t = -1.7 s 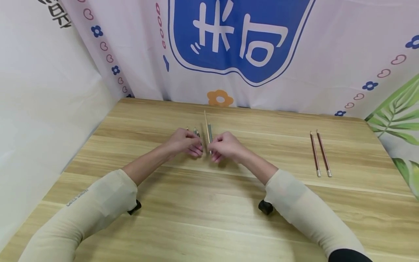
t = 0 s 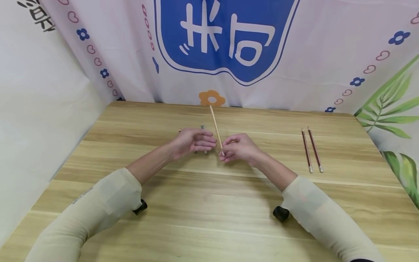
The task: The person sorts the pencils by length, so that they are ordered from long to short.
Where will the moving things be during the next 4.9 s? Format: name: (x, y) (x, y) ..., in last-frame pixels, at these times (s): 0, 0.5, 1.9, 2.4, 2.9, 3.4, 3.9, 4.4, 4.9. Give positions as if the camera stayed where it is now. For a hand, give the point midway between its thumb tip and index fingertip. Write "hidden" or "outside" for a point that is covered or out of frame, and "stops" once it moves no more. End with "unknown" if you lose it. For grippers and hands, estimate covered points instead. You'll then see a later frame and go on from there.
yellow pencil: (217, 130) (230, 130) (264, 132) (269, 133) (273, 134) (279, 138) (285, 136) (289, 137) (293, 141)
medium-length teal pencil: (204, 137) (204, 137) (207, 140) (213, 138) (216, 137) (226, 139) (241, 140) (249, 141) (259, 143)
left hand: (203, 133) (198, 134) (204, 144) (205, 142) (209, 143) (219, 144) (232, 146) (241, 146) (250, 149)
right hand: (216, 148) (226, 150) (258, 152) (264, 153) (269, 152) (275, 152) (280, 153) (283, 154) (289, 154)

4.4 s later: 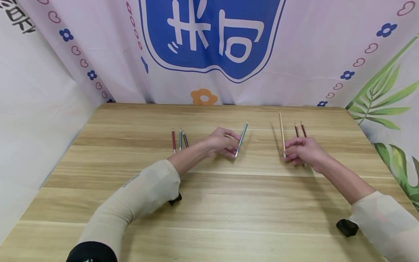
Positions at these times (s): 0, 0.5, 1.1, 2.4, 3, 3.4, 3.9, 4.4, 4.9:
yellow pencil: (282, 134) (286, 138) (288, 139) (290, 141) stops
medium-length teal pencil: (242, 139) (252, 141) (255, 141) (259, 141) (261, 143) (263, 142) (269, 142) (272, 142) (274, 143)
left hand: (235, 144) (243, 147) (247, 147) (251, 147) (253, 148) (255, 147) (261, 148) (264, 148) (267, 148)
right hand: (277, 151) (282, 150) (284, 150) (285, 152) (284, 150) stops

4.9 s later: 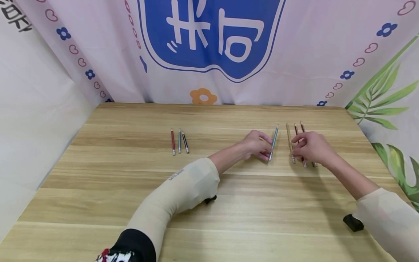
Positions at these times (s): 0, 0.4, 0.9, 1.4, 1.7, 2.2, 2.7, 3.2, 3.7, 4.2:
left hand: (267, 148) (270, 149) (271, 148) (273, 147) (274, 147) (273, 148) (275, 143) stops

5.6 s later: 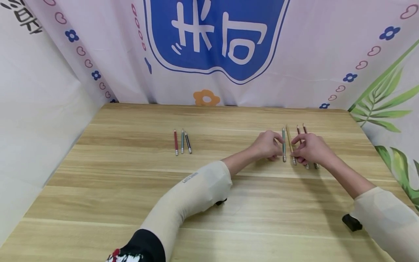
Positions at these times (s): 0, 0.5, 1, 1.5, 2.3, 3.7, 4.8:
left hand: (277, 149) (269, 148) (253, 145) (240, 147) (220, 144) (187, 138) (165, 136)
right hand: (285, 150) (284, 148) (275, 143) (262, 144) (242, 145) (208, 144) (185, 140)

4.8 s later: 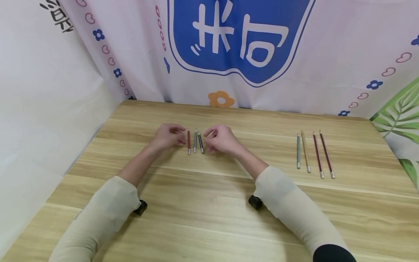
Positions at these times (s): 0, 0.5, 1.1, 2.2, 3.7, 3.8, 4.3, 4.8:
short red pencil: (189, 141) (189, 141) (189, 141) (185, 140) (203, 135) (204, 134) (217, 135) (233, 137)
left hand: (180, 134) (177, 133) (175, 134) (171, 131) (188, 128) (189, 128) (190, 128) (189, 131)
right hand: (199, 140) (188, 138) (183, 139) (180, 140) (195, 132) (197, 132) (210, 134) (225, 136)

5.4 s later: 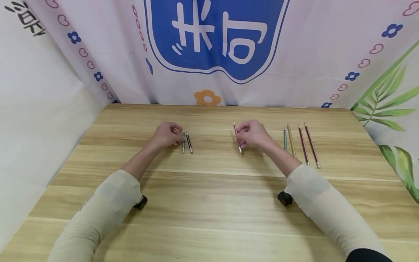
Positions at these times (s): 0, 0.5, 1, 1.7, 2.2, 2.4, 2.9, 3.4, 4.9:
short red pencil: (237, 138) (248, 138) (258, 138) (268, 139) (270, 140) (270, 140) (273, 139) (275, 140) (276, 142)
short teal pencil: (184, 141) (182, 141) (179, 140) (179, 139) (178, 139) (177, 139) (182, 137) (193, 136) (211, 139)
left hand: (178, 135) (178, 135) (175, 135) (176, 134) (175, 134) (175, 134) (180, 132) (191, 132) (209, 134)
right hand: (230, 136) (241, 137) (251, 136) (260, 138) (263, 138) (263, 138) stops

